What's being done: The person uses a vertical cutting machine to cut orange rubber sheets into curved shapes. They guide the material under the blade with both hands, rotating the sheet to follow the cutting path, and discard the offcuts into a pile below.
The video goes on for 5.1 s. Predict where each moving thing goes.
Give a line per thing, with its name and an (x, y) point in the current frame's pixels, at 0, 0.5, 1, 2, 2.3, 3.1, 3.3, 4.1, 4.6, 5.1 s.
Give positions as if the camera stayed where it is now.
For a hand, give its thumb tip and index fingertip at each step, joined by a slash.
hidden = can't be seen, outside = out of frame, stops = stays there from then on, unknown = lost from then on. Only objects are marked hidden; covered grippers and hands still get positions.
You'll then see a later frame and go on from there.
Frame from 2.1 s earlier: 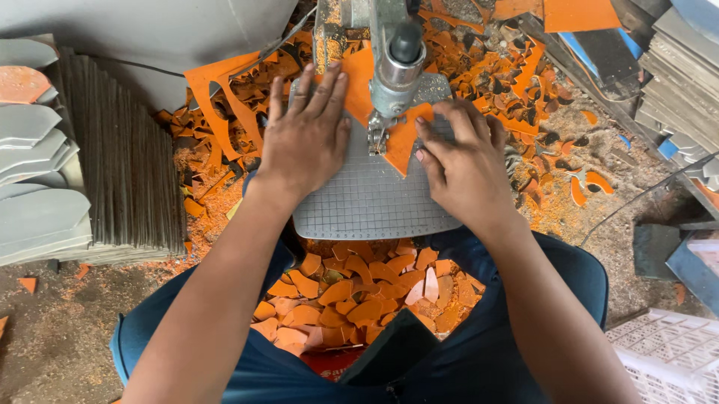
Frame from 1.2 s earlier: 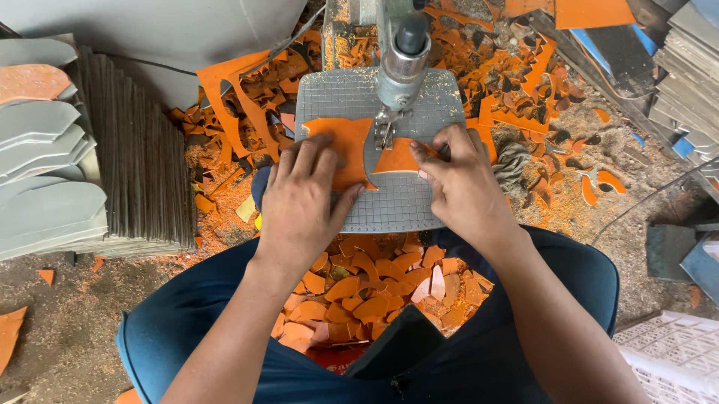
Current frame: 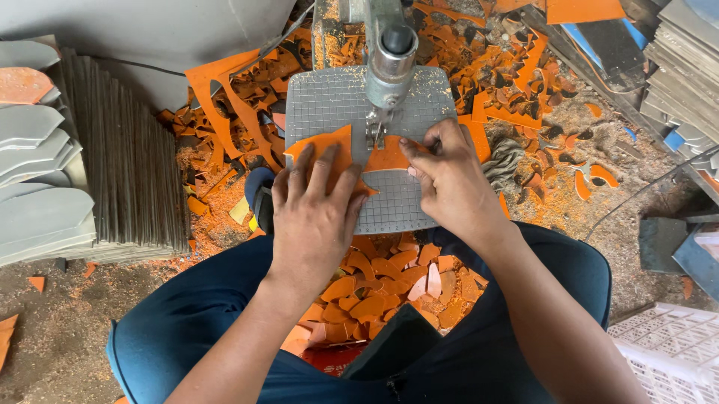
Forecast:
large orange rubber piece: (327, 160) (328, 160) (328, 158) (328, 155) (328, 153) (324, 149) (322, 147) (321, 143) (292, 127) (305, 151)
small curved orange rubber piece: (395, 154) (396, 152) (396, 150) (396, 144) (397, 142) (397, 137) (399, 136) (400, 134) (414, 113) (421, 203)
left hand: (364, 198)/(355, 163) (364, 198)/(366, 166) (362, 197)/(366, 166) (363, 198)/(365, 162) (363, 196)/(366, 160) (361, 187)/(365, 153) (358, 185)/(358, 152) (358, 179)/(359, 145) (333, 156)/(328, 125) (342, 184)/(318, 142)
right hand: (421, 173)/(400, 146) (419, 172)/(401, 146) (421, 170)/(401, 145) (418, 163)/(400, 137) (420, 162)/(402, 134) (420, 157)/(400, 129) (420, 157)/(402, 128) (423, 157)/(404, 122) (425, 135)/(422, 114) (432, 221)/(424, 183)

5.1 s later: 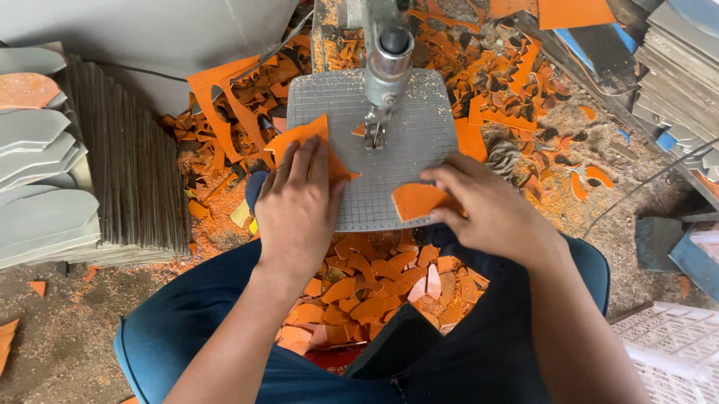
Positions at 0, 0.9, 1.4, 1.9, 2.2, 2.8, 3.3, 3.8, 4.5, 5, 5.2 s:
large orange rubber piece: (307, 151) (344, 182) (343, 159) (348, 154) (348, 153) (347, 150) (345, 145) (344, 141) (342, 136) stops
left hand: (343, 184)/(319, 143) (310, 217)/(346, 185) (347, 194)/(336, 168) (353, 188)/(345, 166) (353, 187)/(345, 165) (352, 179)/(344, 162) (351, 172)/(341, 157) (347, 167)/(336, 155) (347, 163)/(334, 148) (346, 159)/(335, 144) (348, 157)/(338, 141)
right hand: (431, 219)/(423, 182) (400, 196)/(393, 166) (395, 201)/(392, 166) (394, 201)/(393, 165) (393, 201)/(394, 166) (389, 205)/(393, 166) (384, 210)/(392, 166) (378, 211)/(392, 162) (375, 207)/(390, 156) (382, 200)/(399, 153) (401, 163)/(407, 132)

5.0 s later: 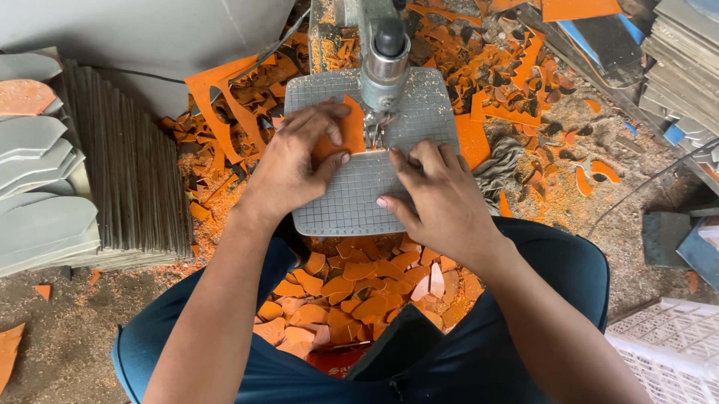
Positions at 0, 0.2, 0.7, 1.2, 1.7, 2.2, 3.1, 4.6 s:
large orange rubber piece: (339, 134) (340, 132) (340, 130) (322, 118) (338, 191) (362, 203) (344, 158) (340, 144)
left hand: (344, 160)/(332, 146) (346, 159)/(336, 143) (348, 157)/(337, 139) (331, 142)/(321, 130) (349, 212)/(342, 189) (357, 238)/(350, 188) (354, 197)/(325, 146) (346, 181)/(324, 131)
right hand: (382, 202)/(397, 153) (400, 164)/(405, 132) (406, 136)/(406, 89) (408, 134)/(426, 67) (426, 149)/(415, 129) (399, 225)/(401, 186) (399, 167)/(395, 155) (392, 181)/(390, 155)

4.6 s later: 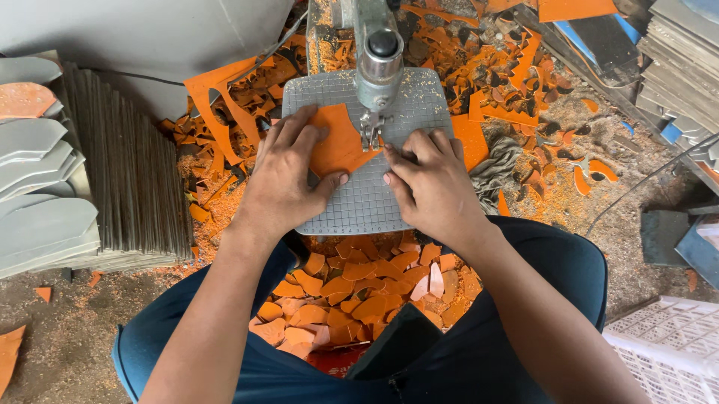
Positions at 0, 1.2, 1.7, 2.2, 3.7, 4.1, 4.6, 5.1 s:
large orange rubber piece: (337, 144) (329, 141) (325, 141) (323, 147) (322, 149) (340, 169) (358, 189) (361, 186)
left hand: (343, 180)/(322, 131) (346, 173)/(317, 134) (347, 172)/(333, 128) (350, 170)/(327, 134) (359, 192)/(319, 133) (361, 204)/(321, 155) (343, 239)/(341, 193) (349, 226)/(346, 189)
right hand: (389, 180)/(386, 155) (371, 179)/(384, 139) (369, 178)/(382, 134) (369, 177)/(379, 134) (388, 176)/(387, 140) (387, 180)/(388, 149) (394, 192)/(388, 170) (382, 204)/(388, 160)

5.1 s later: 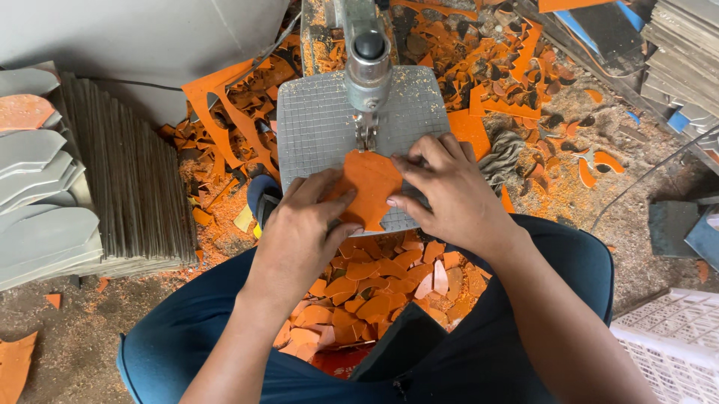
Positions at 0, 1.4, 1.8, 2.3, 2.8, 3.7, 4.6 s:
large orange rubber piece: (367, 190) (371, 187) (373, 187) (372, 186) (372, 181) (371, 173) (372, 164)
left hand: (356, 230)/(352, 193) (358, 226)/(357, 192) (359, 226)/(358, 192) (357, 223)/(357, 189) (355, 218)/(357, 186) (359, 210)/(356, 179) (365, 202)/(356, 171)
right hand: (389, 207)/(393, 163) (388, 222)/(401, 161) (389, 222)/(401, 160) (387, 218)/(400, 159) (388, 211)/(401, 154) (388, 203)/(399, 147) (390, 194)/(397, 138)

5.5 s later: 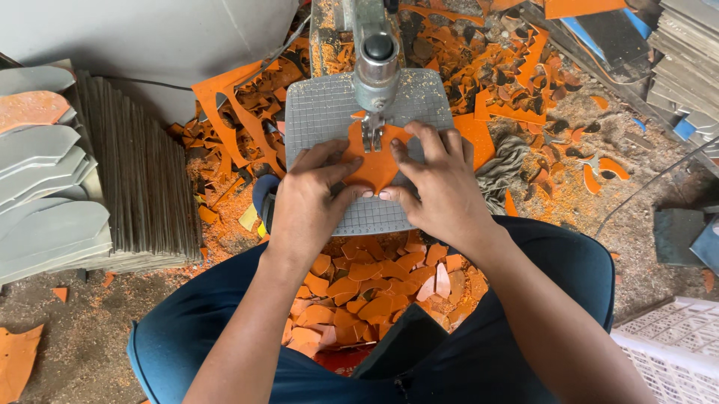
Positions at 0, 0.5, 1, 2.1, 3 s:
large orange rubber piece: (374, 158) (372, 151) (372, 147) (370, 139) (367, 135)
left hand: (367, 194)/(357, 164) (366, 190)/(357, 158) (372, 187)/(359, 156) (378, 176)/(360, 145) (354, 168)/(349, 145)
right hand: (386, 197)/(397, 152) (383, 191)/(393, 146) (386, 185)/(390, 148) (389, 175)/(387, 143) (394, 164)/(389, 141)

